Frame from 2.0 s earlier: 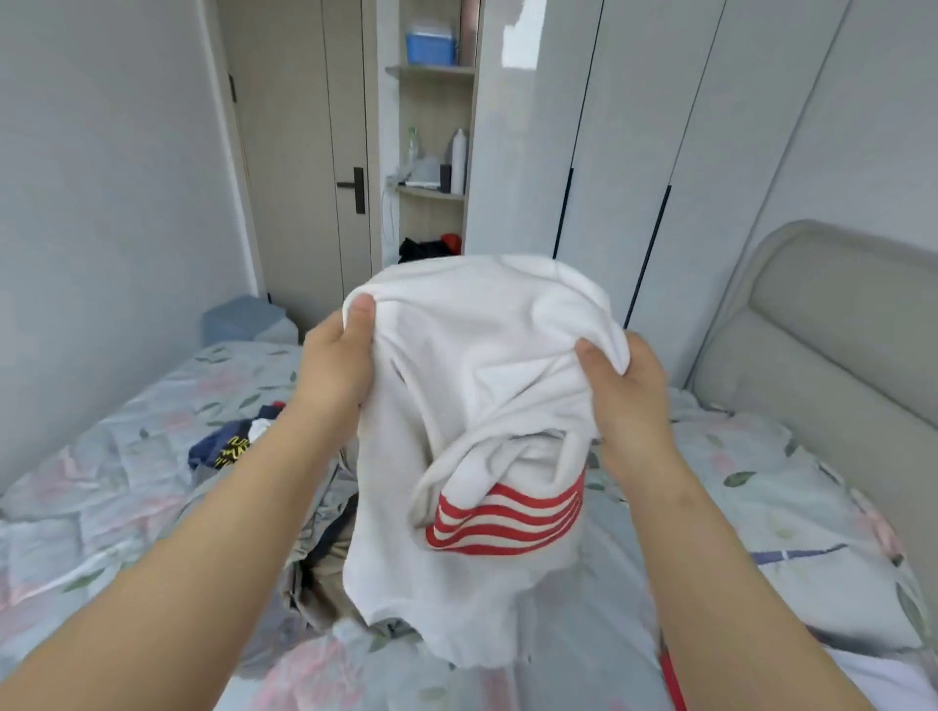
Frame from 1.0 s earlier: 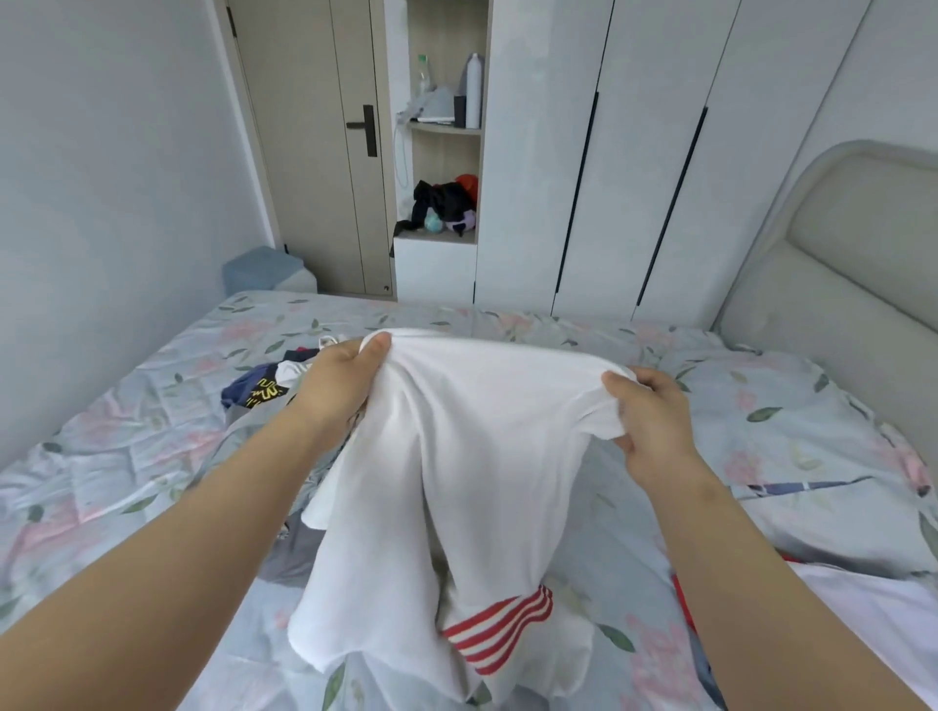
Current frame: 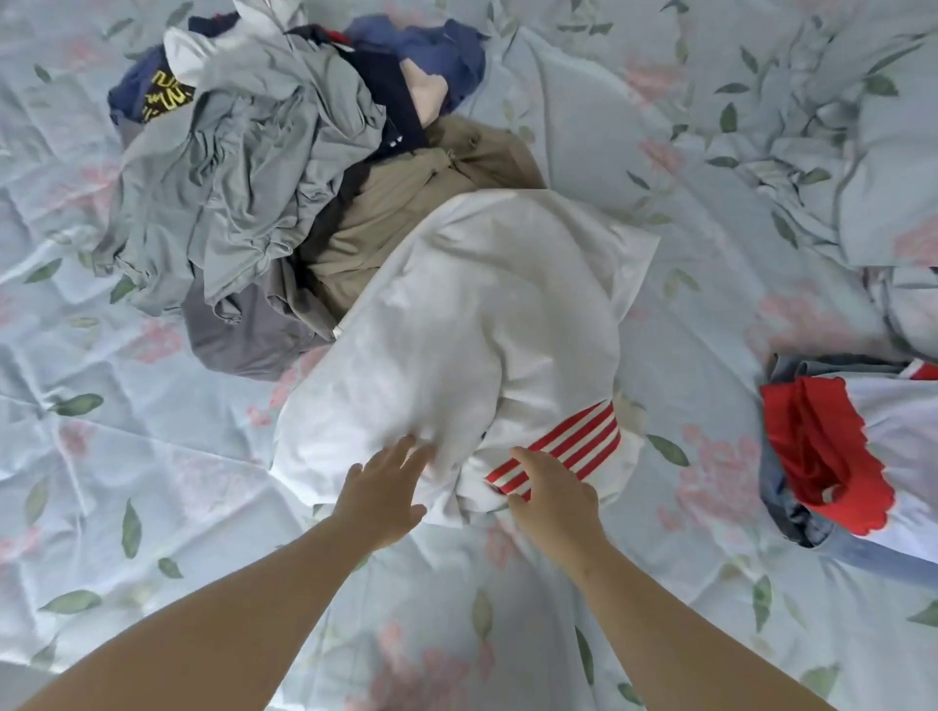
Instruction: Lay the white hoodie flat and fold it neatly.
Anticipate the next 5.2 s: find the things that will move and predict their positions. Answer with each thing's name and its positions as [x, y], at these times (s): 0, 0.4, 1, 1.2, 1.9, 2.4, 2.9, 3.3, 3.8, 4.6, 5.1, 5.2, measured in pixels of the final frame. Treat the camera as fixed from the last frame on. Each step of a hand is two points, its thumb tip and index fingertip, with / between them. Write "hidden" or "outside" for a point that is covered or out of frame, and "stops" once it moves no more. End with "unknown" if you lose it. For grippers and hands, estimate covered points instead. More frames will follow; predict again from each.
white hoodie with red stripes: [469, 359] [472, 345] [476, 431] [505, 438] [515, 598] [543, 495] [242, 433] [511, 466] [482, 421] [625, 421] [657, 395] [677, 377]
left hand: [425, 496]/[430, 434] [399, 459]/[421, 430] [289, 241]/[324, 288] outside/[269, 85] [464, 148]/outside [451, 275]/[470, 253] unknown
right hand: [512, 482]/[513, 437] [508, 468]/[505, 457] [732, 304]/[704, 269] [924, 159]/outside [866, 48]/[782, 23] outside [590, 232]/[543, 120] [729, 85]/[704, 53] [597, 267]/[646, 24] unknown

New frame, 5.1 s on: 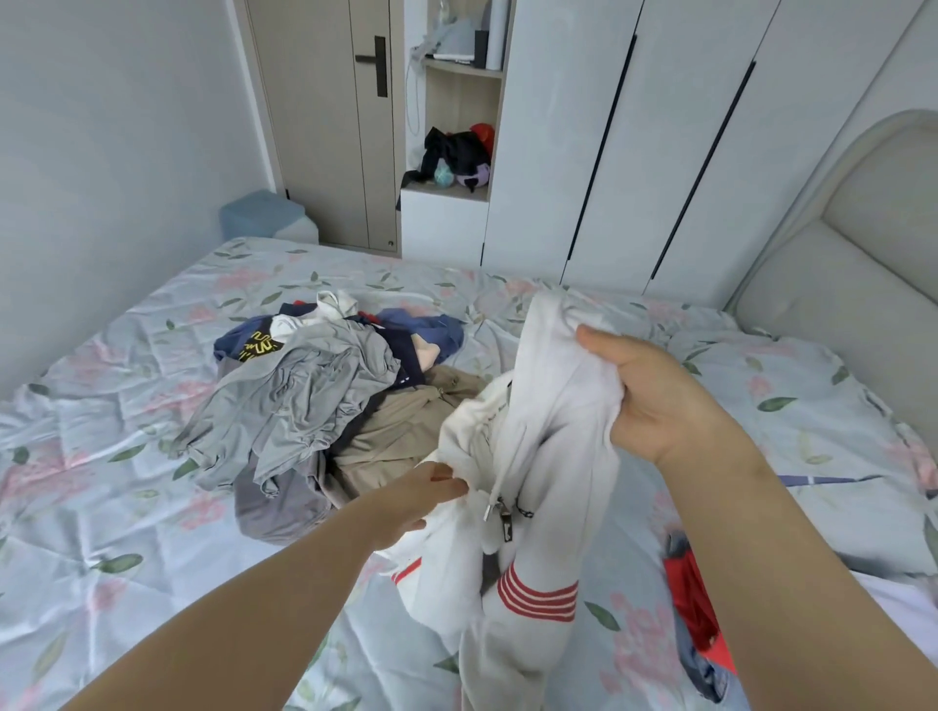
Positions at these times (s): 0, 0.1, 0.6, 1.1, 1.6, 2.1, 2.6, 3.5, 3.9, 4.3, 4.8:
white hoodie with red stripes: [528, 491] [532, 483] [545, 511] [488, 490] [352, 557] [43, 577] [246, 606] [396, 612] [403, 560] [423, 522] [408, 561]
left hand: [470, 480]/[465, 467] [477, 482]/[478, 467] [467, 436]/[471, 432] [405, 373]/[393, 349] [225, 416]/[194, 398] outside [195, 383]/[193, 378] [379, 517]/[366, 521] [393, 451]/[400, 451] [423, 450]/[426, 420] [444, 584]/[454, 545]
right hand: [564, 333]/[551, 326] [574, 320]/[554, 313] [626, 370]/[613, 375] [562, 380]/[566, 392] [484, 419]/[496, 428] [439, 236]/[397, 190] [480, 420]/[484, 380] [458, 544]/[483, 536] [472, 473]/[466, 479] [479, 470]/[495, 451] [526, 624]/[530, 627]

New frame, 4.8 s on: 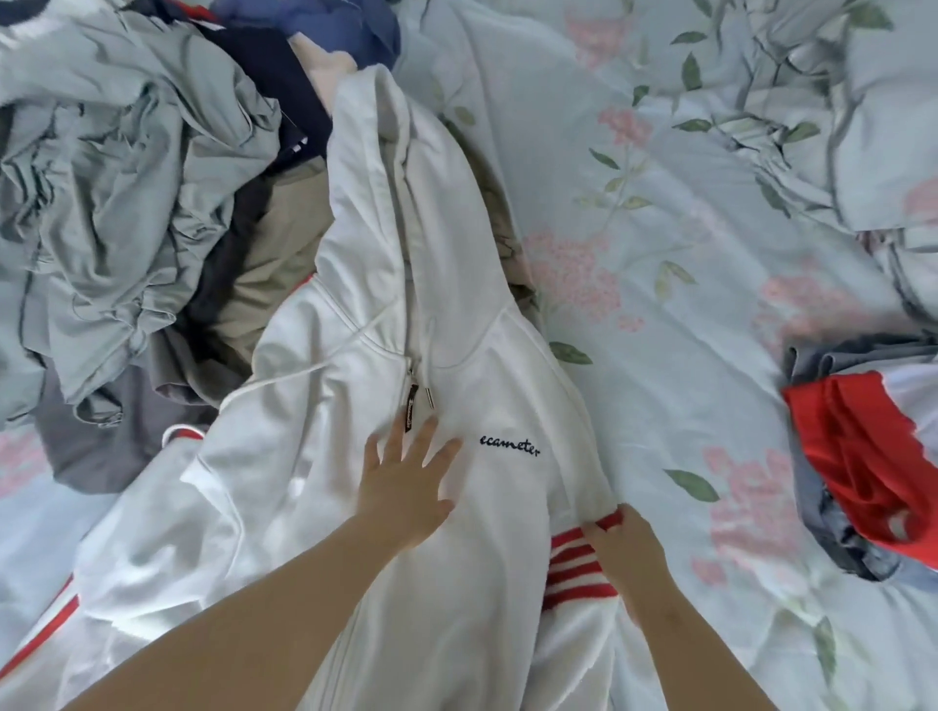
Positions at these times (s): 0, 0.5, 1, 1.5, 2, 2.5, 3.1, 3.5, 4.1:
white hoodie with red stripes: [388, 469] [395, 498] [401, 514] [374, 519] [336, 488] [352, 495] [375, 505] [388, 527] [395, 520]
left hand: [452, 491]/[456, 426] [485, 536]/[481, 466] [464, 564]/[463, 495] [165, 519]/[170, 462] outside/[1, 442] [235, 480]/[232, 420] [470, 619]/[466, 543] [525, 633]/[518, 562] [543, 622]/[534, 558]
right hand: [586, 524]/[592, 528] [618, 576]/[670, 564] [729, 570]/[761, 516] [369, 556]/[382, 498] [324, 533]/[340, 488] [401, 523]/[416, 479] [659, 663]/[728, 676] [837, 656]/[827, 654] outside/[777, 673]

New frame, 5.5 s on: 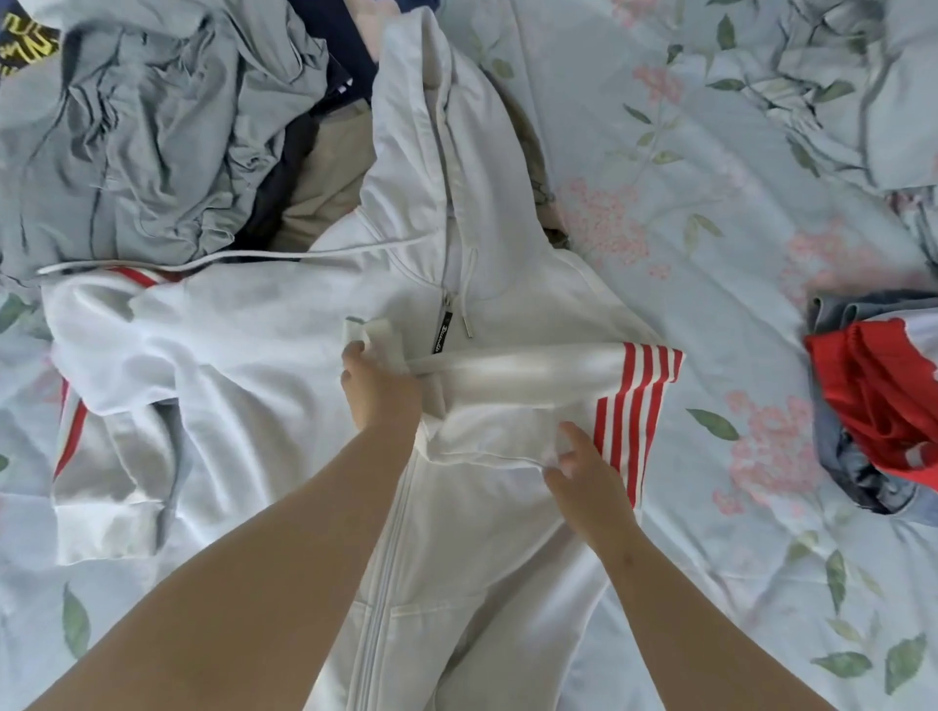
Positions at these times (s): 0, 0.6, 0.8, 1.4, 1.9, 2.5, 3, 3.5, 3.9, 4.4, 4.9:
white hoodie with red stripes: [425, 425] [410, 420] [413, 426] [389, 402] [282, 402] [256, 451] [435, 436] [423, 417] [418, 406] [408, 388] [415, 393]
left hand: [402, 366]/[364, 342] [279, 363]/[263, 347] [222, 389]/[201, 382] [105, 441]/[104, 451] outside [228, 227]/[222, 237] [398, 420]/[414, 408] [268, 323]/[249, 327] [262, 303]/[300, 271] [247, 225]/[228, 243] [284, 300]/[282, 286]
right hand: [548, 462]/[555, 417] [552, 401]/[565, 347] [488, 410]/[499, 361] [324, 428]/[339, 382] [267, 418]/[301, 370] [450, 423]/[466, 400] [597, 467]/[605, 442] [642, 420]/[640, 420] [501, 388]/[509, 343] [539, 338]/[526, 337] [533, 357]/[539, 337]

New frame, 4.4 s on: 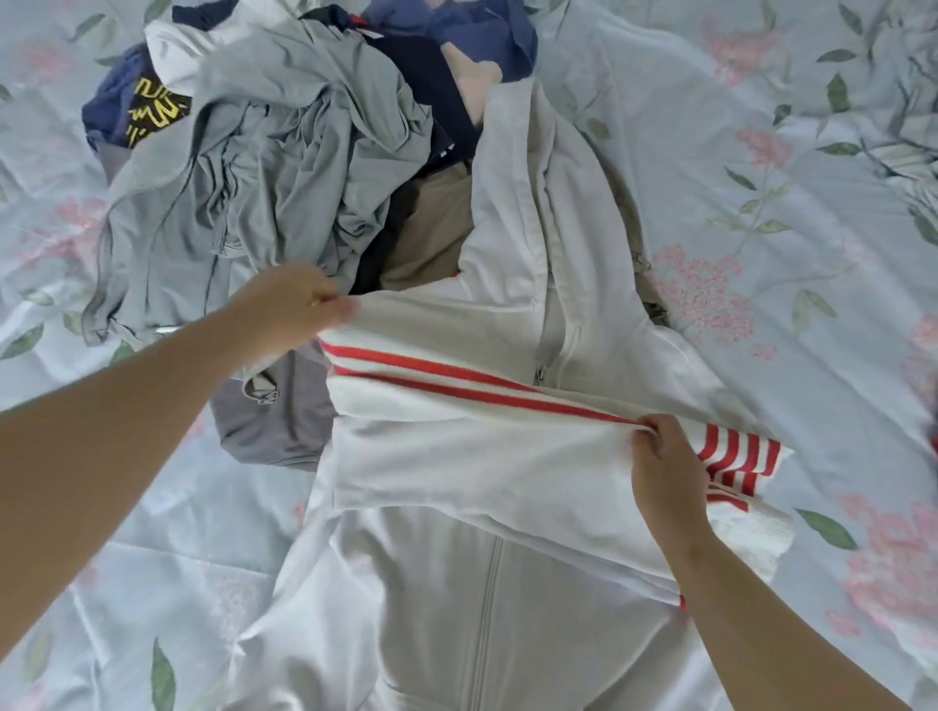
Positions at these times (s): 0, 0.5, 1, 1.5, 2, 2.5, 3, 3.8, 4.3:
white hoodie with red stripes: [506, 476] [506, 474] [512, 478] [513, 481] [514, 468] [520, 458] [526, 461] [514, 548] [499, 584]
left hand: [356, 301]/[335, 316] [379, 368]/[376, 352] [414, 496]/[450, 449] [445, 428]/[435, 392] [447, 405]/[436, 372] [518, 229]/[483, 215] [535, 173]/[549, 165] [464, 459]/[451, 471] [414, 551]/[423, 530]
right hand: [643, 429]/[628, 426] [631, 444]/[636, 420] [610, 541]/[589, 514] [589, 443]/[576, 441] [561, 273]/[573, 242] [591, 360]/[589, 364] [587, 349]/[584, 348] [657, 521]/[622, 529] [620, 636]/[615, 616]

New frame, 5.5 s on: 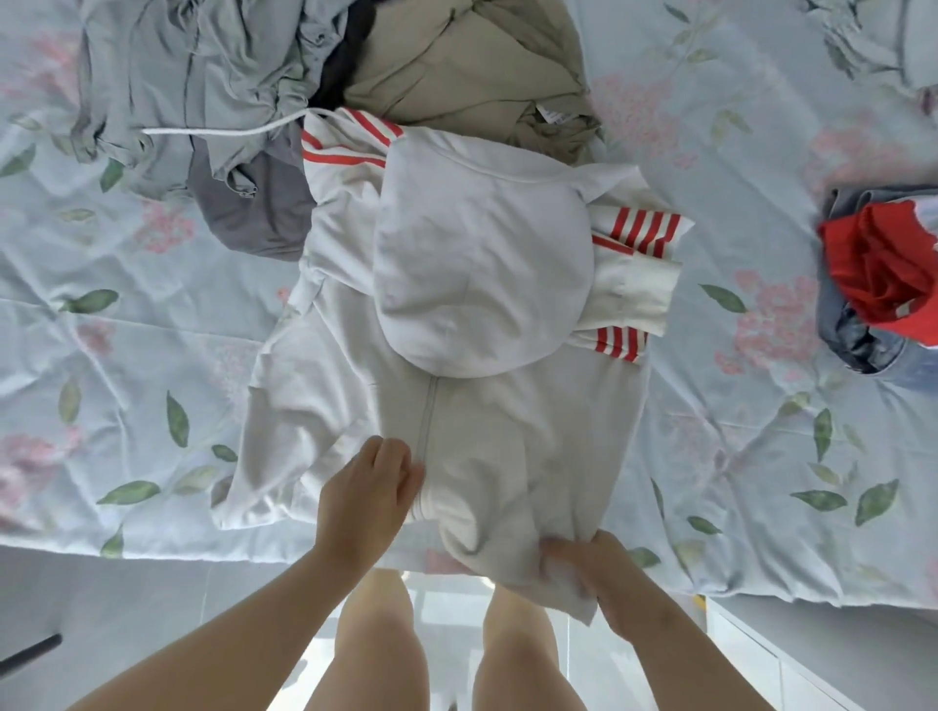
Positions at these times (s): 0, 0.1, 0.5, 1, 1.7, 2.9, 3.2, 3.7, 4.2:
white hoodie with red stripes: [454, 359] [455, 357] [444, 332] [446, 334] [456, 388] [468, 285] [473, 279] [489, 287] [481, 289]
left hand: [418, 459]/[399, 468] [426, 495]/[412, 483] [364, 422]/[361, 388] [428, 460]/[421, 385] [391, 542]/[399, 488] [384, 318]/[391, 272] [394, 221]/[386, 208] [440, 212]/[429, 211] [405, 284]/[396, 242]
right hand: [539, 544]/[544, 542] [525, 527]/[523, 526] [572, 436]/[560, 430] [561, 467]/[546, 455] [620, 538]/[611, 533] [547, 349]/[555, 297] [584, 268]/[590, 259] [584, 250]/[594, 240] [591, 303]/[614, 309]

